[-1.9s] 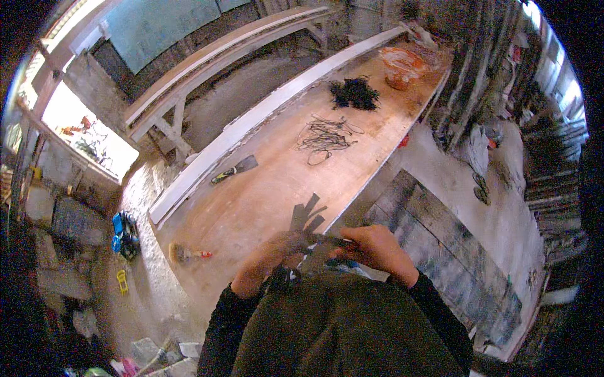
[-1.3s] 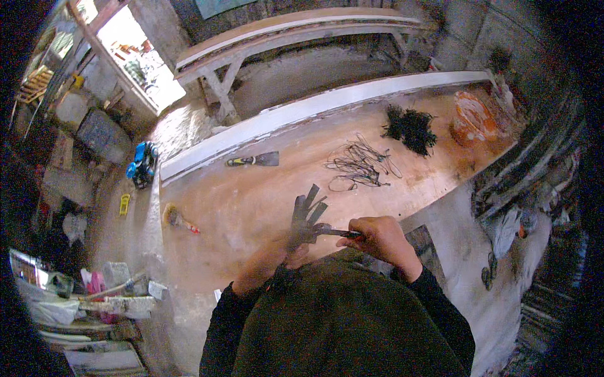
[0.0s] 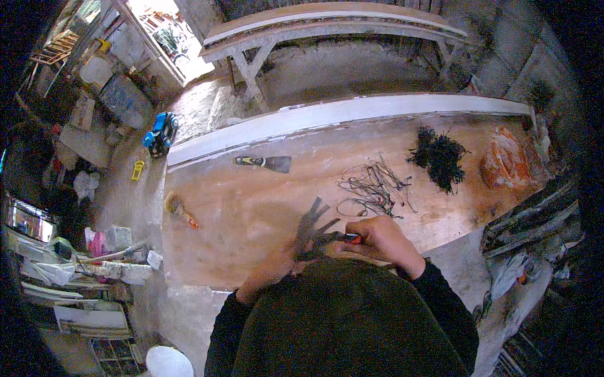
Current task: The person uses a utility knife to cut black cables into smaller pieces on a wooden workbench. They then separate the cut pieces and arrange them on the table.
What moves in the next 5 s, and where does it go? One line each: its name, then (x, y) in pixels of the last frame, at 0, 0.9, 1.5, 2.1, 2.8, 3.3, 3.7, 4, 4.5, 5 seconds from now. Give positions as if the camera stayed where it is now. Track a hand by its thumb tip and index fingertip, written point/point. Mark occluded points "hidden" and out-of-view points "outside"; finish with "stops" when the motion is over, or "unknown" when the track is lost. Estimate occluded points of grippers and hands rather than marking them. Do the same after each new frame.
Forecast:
red utility knife: (351, 238) (359, 224) (333, 236) (338, 237) (354, 223) (333, 236) (353, 220) (349, 225) (347, 235) (345, 247)
bundle of flat black cable strips: (306, 243) (270, 235) (290, 228) (300, 235) (287, 233) (289, 222) (294, 238) (297, 244) (314, 251) (320, 257)
left hand: (311, 255)/(315, 243) (272, 229)/(274, 236) (298, 233)/(297, 225) (298, 237)/(298, 227) (282, 233)/(282, 231) (287, 227)/(285, 222) (292, 238)/(293, 243) (303, 248)/(297, 256) (319, 261)/(309, 264) (333, 267)/(341, 254)
right hand: (341, 248)/(356, 237) (345, 240)/(360, 227) (325, 246)/(335, 235) (332, 247)/(335, 236) (342, 236)/(355, 226) (324, 248)/(336, 239) (340, 232)/(358, 221) (344, 237)/(358, 223) (346, 246)/(349, 229) (348, 248)/(341, 229)

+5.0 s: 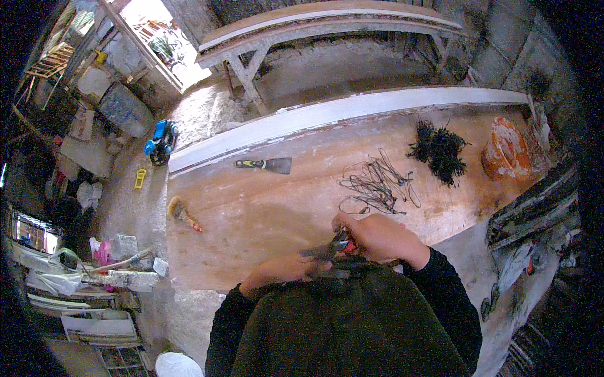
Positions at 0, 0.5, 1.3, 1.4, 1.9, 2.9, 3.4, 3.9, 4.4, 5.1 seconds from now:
red utility knife: (347, 245) (357, 234) (353, 228) (345, 232) (337, 240) (336, 235) (341, 230) (352, 253) (426, 186) (313, 222)
bundle of flat black cable strips: (323, 256) (320, 257) (285, 213) (284, 211) (276, 210) (288, 219) (307, 224) (309, 258) (255, 247) (256, 216)
left hand: (335, 265)/(344, 253) (324, 265)/(332, 266) (285, 223)/(283, 214) (282, 220)/(284, 213) (272, 213)/(288, 219) (294, 228)/(303, 226) (308, 237)/(309, 235) (304, 268)/(306, 260) (264, 247)/(271, 247) (253, 213)/(265, 198)
right hand: (350, 246)/(343, 227) (363, 238)/(356, 219) (341, 242)/(356, 222) (333, 246)/(346, 227) (330, 252)/(341, 235) (330, 244)/(342, 226) (334, 242)/(346, 222) (351, 263)/(349, 250) (415, 192)/(420, 193) (324, 231)/(320, 210)

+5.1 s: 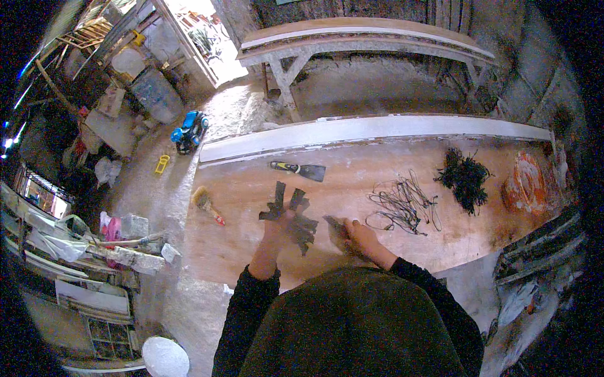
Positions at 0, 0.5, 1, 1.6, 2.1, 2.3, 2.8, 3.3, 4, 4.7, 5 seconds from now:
red utility knife: (342, 231) (351, 239) (371, 257) (371, 257) (371, 257) (371, 257) (352, 238) (358, 225) (373, 224) (386, 250) (451, 220)
bundle of flat black cable strips: (290, 217) (316, 231) (336, 196) (314, 208) (276, 206) (277, 208) (268, 204) (283, 207) (308, 221) (303, 269) (267, 266)
left hand: (289, 213)/(301, 200) (338, 246)/(340, 234) (353, 242)/(352, 230) (335, 223)/(341, 213) (247, 174)/(249, 183) (253, 175)/(253, 183) (250, 180)/(258, 190) (287, 211)/(295, 217) (314, 231)/(304, 234) (306, 276)/(309, 258) (264, 275)/(266, 267)
right hand: (347, 241)/(346, 221) (334, 210)/(318, 239) (329, 195)/(329, 202) (318, 237)/(309, 223) (328, 230)/(315, 222) (331, 232)/(319, 221) (354, 249)/(355, 226) (359, 229)/(355, 229) (362, 231)/(362, 229) (371, 262)/(378, 257) (417, 239)/(421, 238)

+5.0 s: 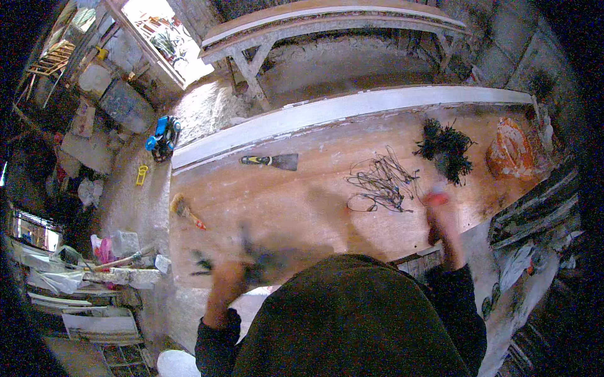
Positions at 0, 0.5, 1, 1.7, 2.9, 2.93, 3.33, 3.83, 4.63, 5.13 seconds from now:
red utility knife: (436, 199) (356, 239) (351, 231) (397, 212) (356, 231) (358, 230) (365, 222) (465, 176) (352, 234) (365, 221)
bundle of flat black cable strips: (251, 266) (258, 223) (286, 235) (283, 260) (288, 242) (289, 242) (291, 250) (241, 254) (287, 234) (291, 227)
left hand: (250, 275)/(251, 266) (270, 235)/(267, 233) (282, 244)/(280, 233) (280, 263)/(273, 256) (289, 253)/(283, 244) (291, 255)/(283, 244) (301, 261)/(287, 253) (260, 264)/(246, 263) (291, 246)/(273, 235) (301, 242)/(277, 233)
right hand: (402, 220)/(406, 218) (345, 249)/(352, 239) (338, 237)/(350, 227) (404, 203)/(408, 200) (338, 237)/(354, 226) (339, 235)/(355, 225) (350, 229)/(366, 221) (441, 185)/(443, 185) (336, 239)/(352, 224) (347, 227)/(364, 218)

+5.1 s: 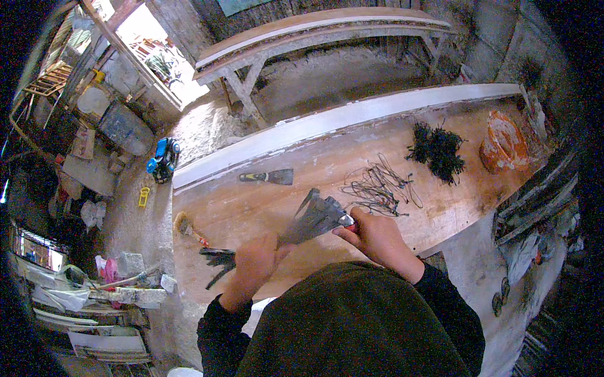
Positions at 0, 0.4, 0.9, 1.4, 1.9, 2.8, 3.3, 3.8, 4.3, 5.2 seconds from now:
red utility knife: (348, 222) (352, 223) (363, 232) (368, 215) (365, 225) (354, 227) (356, 225) (441, 179) (354, 226) (348, 217)
bundle of flat black cable strips: (287, 238) (301, 249) (295, 258) (265, 243) (274, 243) (284, 247) (289, 263) (236, 258) (285, 250) (299, 261)
left hand: (296, 251)/(274, 244) (310, 261)/(291, 257) (291, 270)/(277, 268) (265, 249)/(259, 250) (270, 246)/(266, 249) (280, 249)/(274, 257) (296, 269)/(283, 270) (239, 262)/(239, 269) (283, 256)/(286, 246) (304, 268)/(287, 265)
right hand: (339, 233)/(356, 223) (343, 231)/(360, 223) (372, 225)/(382, 218) (356, 224)/(370, 213) (349, 238)/(370, 224) (347, 236)/(362, 220) (345, 235)/(364, 222) (433, 178)/(437, 175) (345, 238)/(360, 225) (341, 226)/(358, 216)

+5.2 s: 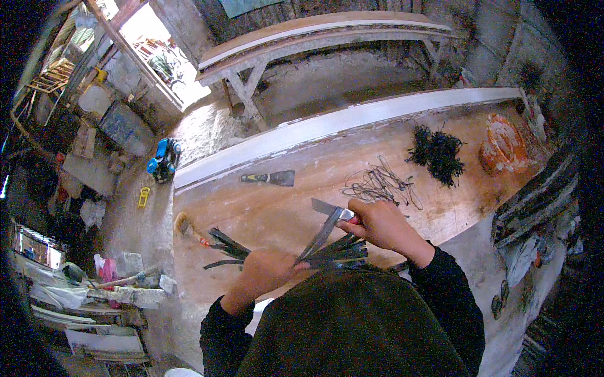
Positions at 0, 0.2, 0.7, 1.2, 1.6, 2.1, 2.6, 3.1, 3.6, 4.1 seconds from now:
red utility knife: (350, 218) (355, 226) (355, 212) (267, 225) (267, 229) (267, 234) stops
bundle of flat black cable strips: (300, 261) (299, 263) (235, 231) (242, 243) (270, 230) (325, 216) (321, 215) (321, 223) (342, 236) (342, 236)
single flat black cable strip: hidden hidden hidden hidden hidden hidden hidden hidden (383, 197) (417, 159)
left hand: (306, 268)/(288, 265) (299, 271)/(286, 265) (245, 248)/(242, 240) (256, 248)/(251, 235) (263, 218)/(272, 230) (321, 215)/(317, 209) (319, 225)/(308, 214) (318, 232)/(313, 230) (341, 230)/(335, 223) (394, 189)/(386, 180)
right hand: (343, 227)/(359, 217) (349, 233)/(364, 225) (352, 219)/(357, 213) (273, 234)/(270, 229) (286, 258)/(279, 243) (327, 242)/(329, 228) (331, 234)/(328, 225) (338, 233)/(335, 224) (395, 202)/(393, 202) (418, 169)/(418, 166)

